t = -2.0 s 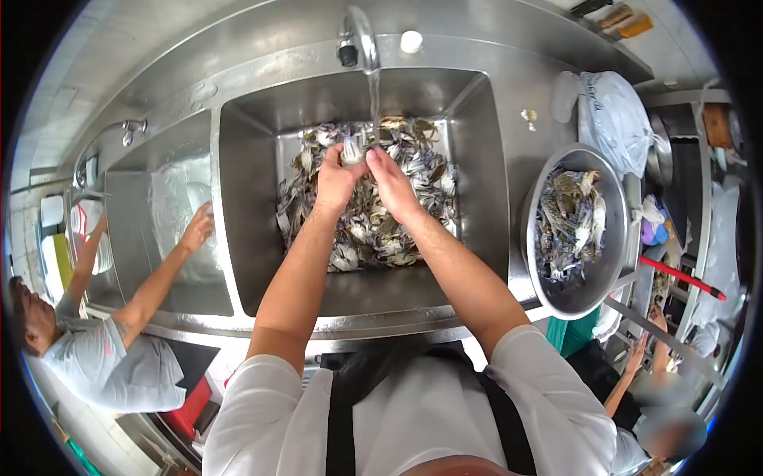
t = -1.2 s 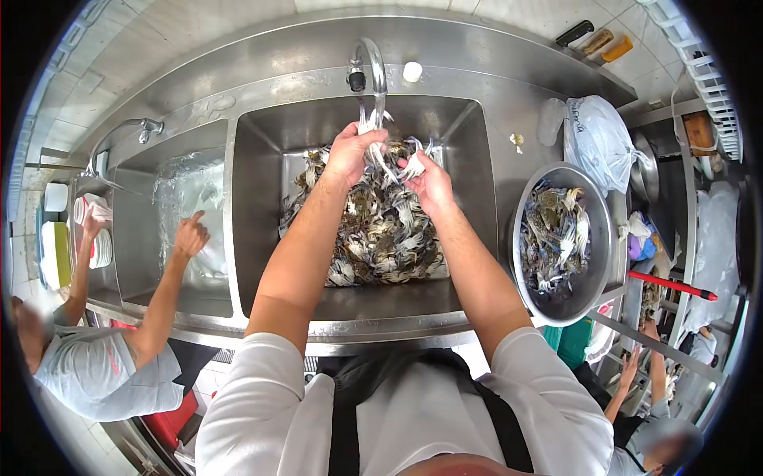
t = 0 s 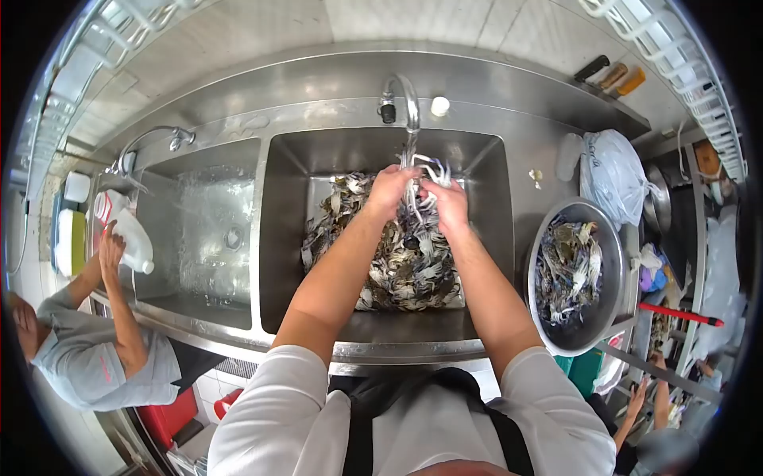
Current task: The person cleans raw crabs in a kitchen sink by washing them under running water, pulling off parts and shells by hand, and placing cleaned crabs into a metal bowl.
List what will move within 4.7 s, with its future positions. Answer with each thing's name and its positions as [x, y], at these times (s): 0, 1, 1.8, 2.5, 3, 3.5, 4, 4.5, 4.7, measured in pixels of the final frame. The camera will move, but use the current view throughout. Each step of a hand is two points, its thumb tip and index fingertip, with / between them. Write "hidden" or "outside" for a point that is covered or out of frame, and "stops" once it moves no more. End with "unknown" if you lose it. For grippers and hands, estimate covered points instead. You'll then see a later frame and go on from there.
raw crab with white legs: [420, 184] [415, 183] [411, 186] [406, 180] [403, 185] [407, 190] [424, 172] [407, 175] [387, 158]
left hand: [417, 171]/[417, 170] [407, 179]/[412, 172] [403, 182]/[412, 179] [402, 159]/[410, 164] [401, 162]/[410, 168] [406, 172]/[412, 171] [429, 174]/[426, 161] [364, 163]/[367, 158] [350, 211]/[352, 214]
right hand: [425, 182]/[429, 178] [417, 181]/[422, 175] [415, 180]/[420, 174] [424, 170]/[422, 163] [411, 177]/[410, 175] [415, 182]/[413, 186] [430, 194]/[429, 183] [392, 172]/[389, 172] [374, 174]/[392, 161]

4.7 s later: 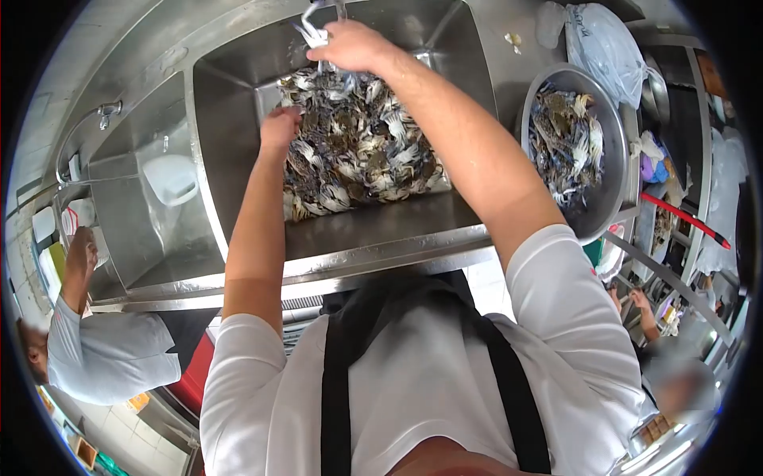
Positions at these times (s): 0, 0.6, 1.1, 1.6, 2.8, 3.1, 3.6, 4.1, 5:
raw crab with white legs: [320, 36] [596, 100] hidden hidden hidden hidden hidden hidden hidden
brown speckled raw crab: hidden hidden hidden [362, 47] [353, 59] [339, 42] [351, 45] stops
left hand: [296, 109]/[300, 111] [341, 200]/[346, 195] [348, 199]/[350, 196] [382, 58]/[365, 52] [359, 30]/[356, 25] [348, 40]/[336, 27] [352, 47]/[340, 35] [348, 27]/[341, 19] [352, 28]/[350, 28]
right hand: [306, 57]/[328, 39] [597, 96]/[622, 87] [400, 162]/[401, 153] [411, 160]/[407, 153] [365, 43]/[351, 50] [361, 19]/[339, 26] [371, 25]/[356, 28] [375, 32]/[364, 31] [371, 30]/[366, 25]

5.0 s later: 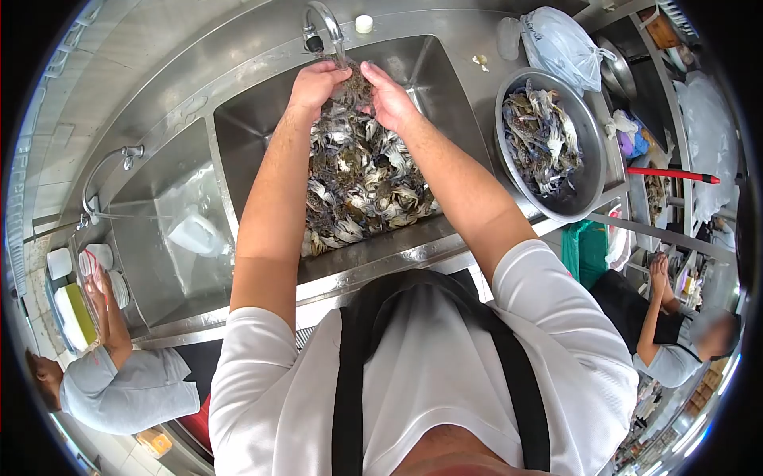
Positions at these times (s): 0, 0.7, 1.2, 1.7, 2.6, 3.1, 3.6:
brown speckled raw crab: [354, 88] [338, 84] [327, 82] [340, 78] [355, 92] [349, 94] [357, 90]
left hand: [351, 71]/[349, 72] [374, 49]/[365, 61] [312, 150]/[313, 151] [315, 112]/[319, 109] [354, 61]/[356, 71] [337, 73]/[336, 74] [355, 79]/[350, 76]
right hand: [365, 71]/[361, 67] [321, 91]/[322, 83] [319, 81]/[327, 64] [337, 81]/[341, 64] [360, 73]/[345, 81] [342, 71]/[337, 79] [368, 65]/[355, 72]

